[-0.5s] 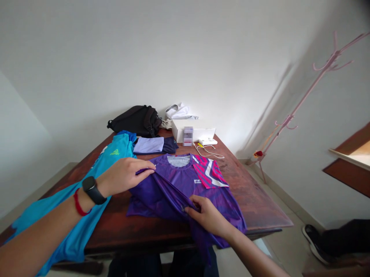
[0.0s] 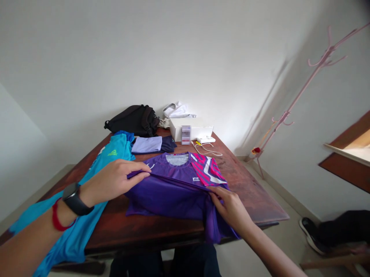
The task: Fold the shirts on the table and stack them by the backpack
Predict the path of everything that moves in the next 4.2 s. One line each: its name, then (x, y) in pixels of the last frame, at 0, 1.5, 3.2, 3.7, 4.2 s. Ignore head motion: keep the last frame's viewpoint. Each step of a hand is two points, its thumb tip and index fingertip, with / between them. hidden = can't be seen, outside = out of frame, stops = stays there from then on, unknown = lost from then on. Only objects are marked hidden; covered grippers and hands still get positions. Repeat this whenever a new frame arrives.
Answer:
purple marathon T-shirt: (182, 191) (181, 191) hidden hidden (186, 221)
right hand: (211, 194)/(205, 190) (215, 194)/(219, 197) unknown

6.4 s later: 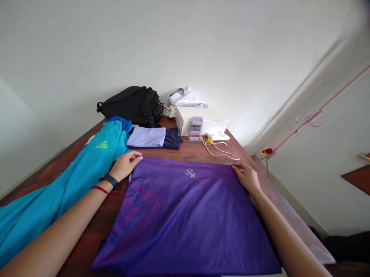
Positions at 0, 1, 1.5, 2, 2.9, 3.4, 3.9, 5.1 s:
left hand: (143, 157)/(142, 156) (144, 165)/(142, 154) (148, 169)/(149, 159) (145, 247)/(150, 215) outside/(134, 241) outside/(117, 250) outside/(120, 257) unknown
right hand: (233, 166)/(232, 165) (231, 167)/(230, 166) (233, 165)/(233, 164) (213, 212)/(213, 191) (241, 267)/(239, 227) (265, 265)/(258, 243) (274, 268)/(259, 247) (280, 275)/(265, 258)

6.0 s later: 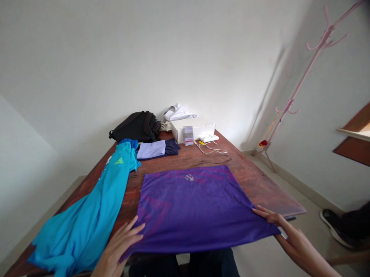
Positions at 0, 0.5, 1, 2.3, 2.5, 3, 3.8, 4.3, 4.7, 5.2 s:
purple marathon T-shirt: (195, 209) (194, 219) (187, 214) (186, 196) stops
right hand: (270, 228)/(265, 223) (285, 202)/(289, 200) (241, 162)/(241, 160) (186, 169)/(187, 162) (196, 165)/(197, 158) (206, 161)/(207, 156) (212, 159)/(210, 156) stops

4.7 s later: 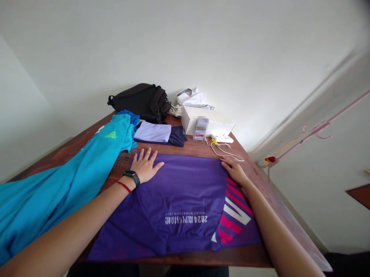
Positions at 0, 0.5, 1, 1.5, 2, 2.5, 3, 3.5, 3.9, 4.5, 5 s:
left hand: (162, 163)/(156, 151) (163, 162)/(156, 152) (161, 161)/(155, 151) (173, 180)/(175, 163) (172, 179)/(174, 164) (169, 174)/(169, 160) (169, 174)/(169, 160) (169, 172)/(168, 159) (176, 184)/(176, 166) (176, 183)/(176, 167) unknown
right hand: (222, 163)/(219, 159) (221, 163)/(219, 159) (222, 163)/(218, 159) (204, 177)/(200, 165) (207, 173)/(205, 163) (208, 173)/(207, 162) (208, 173)/(207, 163) (208, 170)/(207, 159) (197, 185)/(193, 170) unknown

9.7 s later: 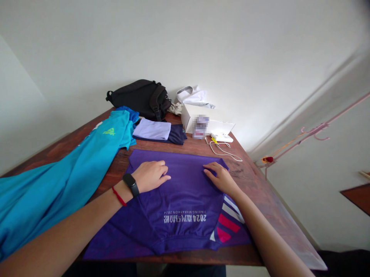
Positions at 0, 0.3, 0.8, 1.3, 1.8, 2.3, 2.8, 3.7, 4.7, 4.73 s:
right hand: (205, 170)/(201, 167) (205, 170)/(202, 167) (205, 170)/(202, 167) (205, 170)/(202, 167) (205, 170)/(202, 167) (205, 171)/(202, 167) (205, 170)/(202, 167) (203, 177)/(205, 180) (205, 171)/(208, 176) (205, 171)/(208, 176)

